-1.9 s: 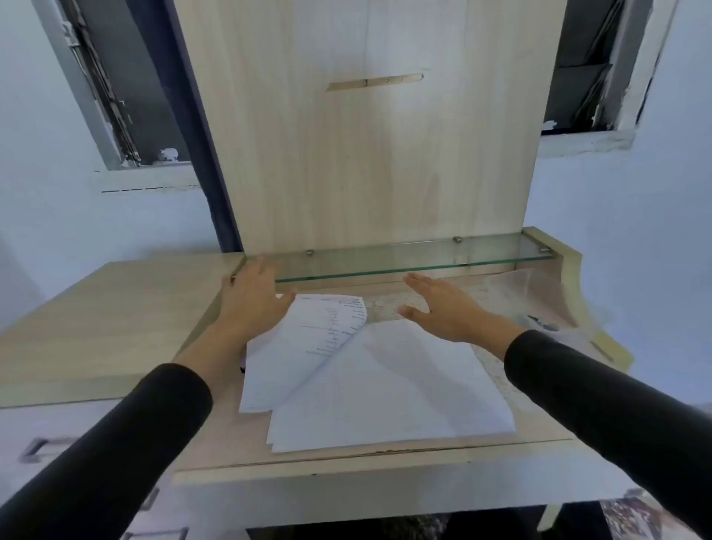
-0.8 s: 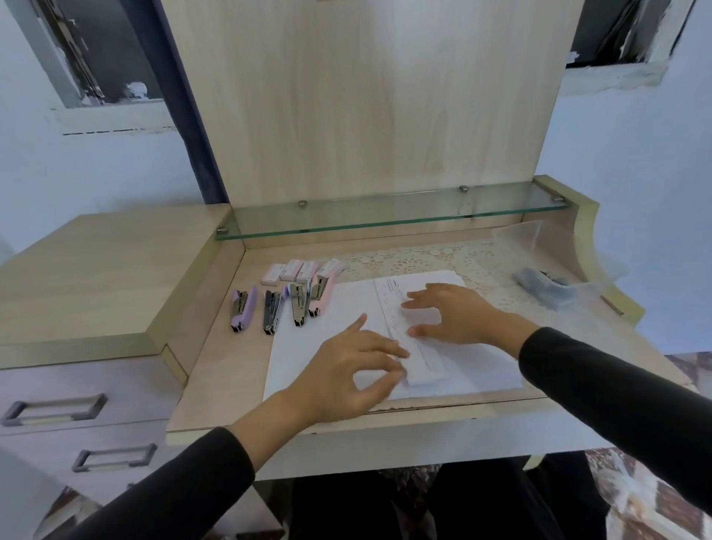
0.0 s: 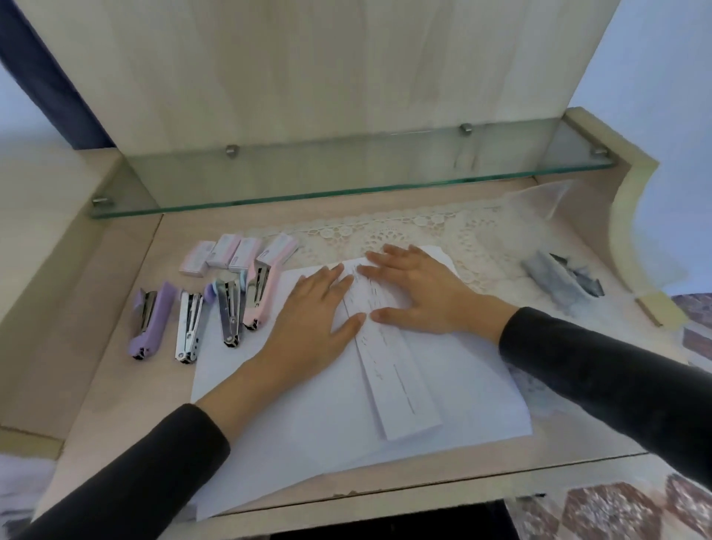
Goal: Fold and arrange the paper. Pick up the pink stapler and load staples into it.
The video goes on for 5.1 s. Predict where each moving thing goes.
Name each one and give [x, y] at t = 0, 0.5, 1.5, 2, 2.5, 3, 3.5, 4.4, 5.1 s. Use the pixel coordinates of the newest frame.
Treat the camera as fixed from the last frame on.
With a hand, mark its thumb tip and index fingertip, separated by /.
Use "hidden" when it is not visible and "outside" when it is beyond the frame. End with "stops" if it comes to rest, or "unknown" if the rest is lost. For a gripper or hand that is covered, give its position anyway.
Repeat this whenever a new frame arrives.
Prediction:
pink stapler: [261, 294] [261, 294] [265, 283] [302, 295] [296, 304] [330, 323] [337, 322] [332, 328] [329, 341]
left hand: [365, 313]/[351, 269] [367, 310]/[354, 267] [271, 279]/[252, 276] [299, 290]/[296, 261] [303, 305]/[306, 280] [334, 312]/[332, 286] [346, 306]/[342, 273] [311, 301]/[315, 284] [283, 356]/[285, 328]
right hand: [367, 314]/[356, 262] [374, 308]/[359, 260] [366, 338]/[352, 299] [365, 338]/[353, 299] [364, 338]/[352, 298] [343, 308]/[342, 274] [345, 308]/[341, 284] [371, 292]/[343, 270] [387, 338]/[378, 323]

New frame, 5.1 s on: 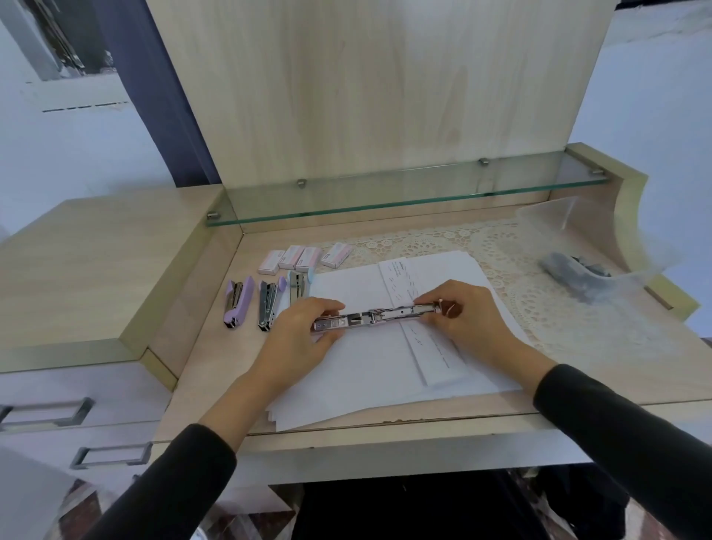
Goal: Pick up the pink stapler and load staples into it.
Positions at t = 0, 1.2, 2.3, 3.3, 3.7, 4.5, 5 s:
pink stapler: [376, 316] [394, 314] [382, 313] [376, 313] [372, 317] stops
left hand: [340, 328]/[342, 305] [389, 319]/[394, 306] [371, 324]/[365, 320] [371, 327]/[369, 312] stops
right hand: [424, 316]/[416, 303] [419, 315]/[418, 301] [425, 315]/[417, 298] [404, 308]/[407, 311] [412, 296]/[415, 300] [398, 307]/[398, 307] [387, 306]/[388, 310]

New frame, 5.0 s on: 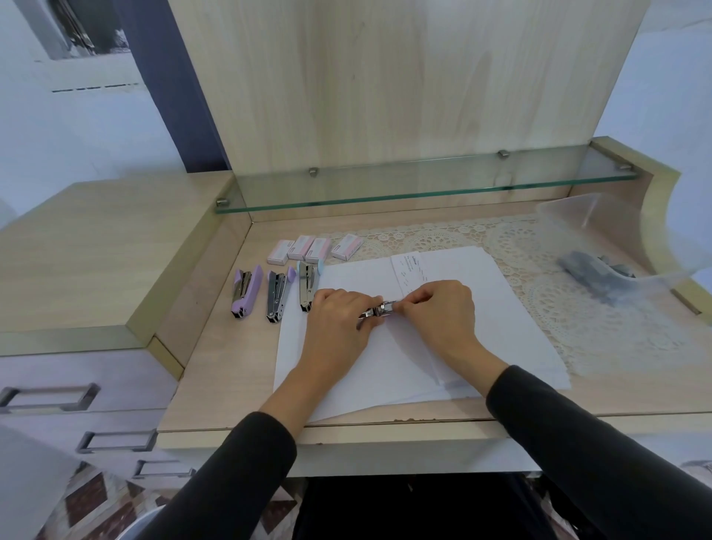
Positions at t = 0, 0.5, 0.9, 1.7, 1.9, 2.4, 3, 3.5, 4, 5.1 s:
small pink and white staple box: [347, 246] [347, 246] [347, 246] [347, 246] [347, 246] [347, 246] [347, 246] [347, 246] [350, 245] [351, 263]
short strip of staples: [390, 305] [409, 301] [427, 289] [605, 213] [608, 230] hidden hidden hidden hidden hidden
left hand: [380, 321]/[378, 306] [376, 319]/[374, 307] [377, 314]/[372, 308] [376, 312]/[372, 305] [375, 314]/[372, 304] [379, 313]/[372, 305] [374, 315]/[375, 304] [315, 249]/[321, 248] [354, 250]/[337, 240] [343, 269]/[345, 246]
right hand: [399, 300]/[399, 305] [418, 298]/[418, 304] [435, 287]/[445, 287] [630, 210]/[608, 217] [627, 233]/[606, 233] [589, 210]/[572, 213] [409, 306]/[403, 291] [408, 308]/[402, 294] [409, 308]/[404, 297] [363, 274]/[362, 253]

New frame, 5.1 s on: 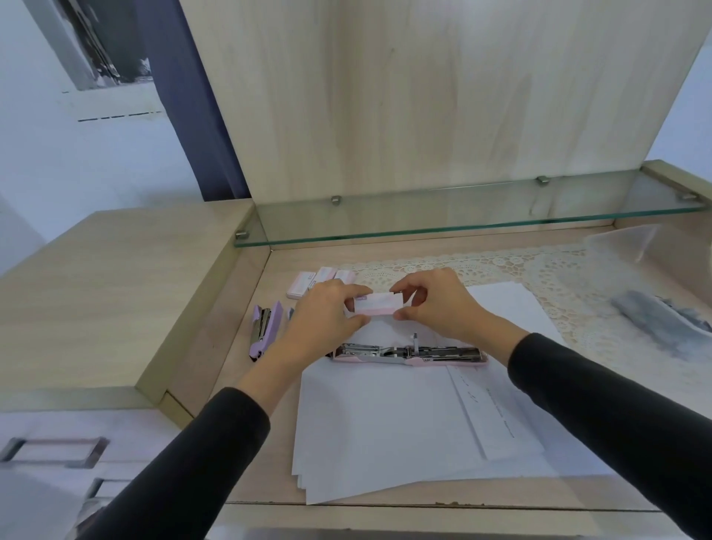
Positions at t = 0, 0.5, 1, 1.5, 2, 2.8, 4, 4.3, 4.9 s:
fresh silver strip of staples: hidden hidden hidden hidden hidden hidden hidden [416, 296] [427, 319]
left hand: [369, 309]/[370, 283] [380, 317]/[378, 283] [375, 311]/[376, 287] [373, 314]/[376, 291] [374, 312]/[377, 289] [373, 311]/[376, 289] [373, 308]/[378, 288] [371, 309]/[378, 291] [385, 323]/[400, 318]
right hand: [391, 314]/[390, 290] [399, 312]/[390, 292] [424, 306]/[417, 309] [429, 304]/[425, 306] [397, 303]/[398, 299] [406, 306]/[400, 304] [417, 291]/[405, 289] [429, 294]/[415, 289] [432, 320]/[428, 319]

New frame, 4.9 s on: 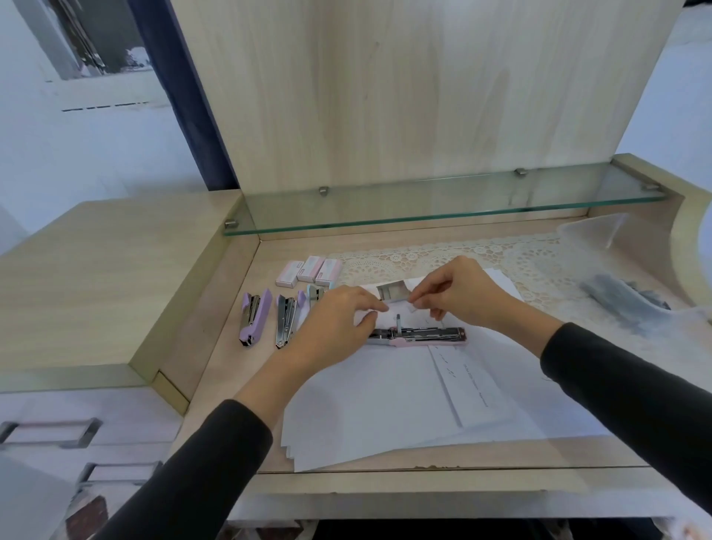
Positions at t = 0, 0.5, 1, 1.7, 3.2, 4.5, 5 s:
fresh silver strip of staples: [411, 303] [426, 318] [414, 333] [412, 332] [415, 333] stops
left hand: [371, 307]/[386, 302] [398, 337]/[391, 328] [397, 344]/[388, 337] [396, 344]/[388, 339] [398, 344]/[389, 340] [393, 342]/[390, 332] [393, 343]/[389, 333]
right hand: [415, 304]/[412, 303] [425, 317]/[422, 313] [422, 339]/[414, 327] [421, 336]/[413, 323] [422, 335]/[416, 323] [437, 334]/[428, 327] [433, 339]/[422, 337]

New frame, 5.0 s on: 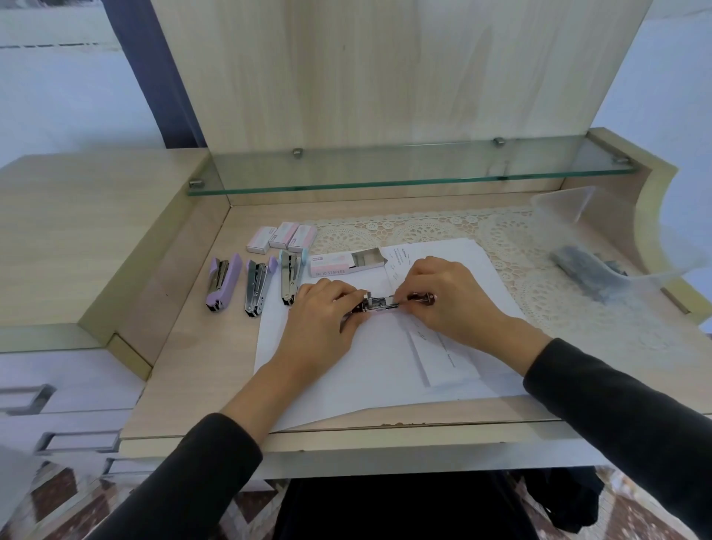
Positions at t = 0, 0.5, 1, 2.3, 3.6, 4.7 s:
pink stapler: [374, 303] [374, 303] [372, 301] [357, 308] [357, 308] [361, 298]
small pink and white staple box: [336, 263] [336, 263] [336, 263] [340, 263] [339, 234] [339, 239]
left hand: [364, 308]/[362, 299] [364, 305]/[360, 298] [367, 305]/[360, 293] [338, 264]/[336, 244] [349, 240]/[340, 223] [332, 292]/[341, 275]
right hand: [405, 305]/[394, 302] [410, 308]/[403, 302] [417, 305]/[407, 289] [372, 248]/[371, 252] [386, 249]/[379, 251] [401, 300]/[397, 285]

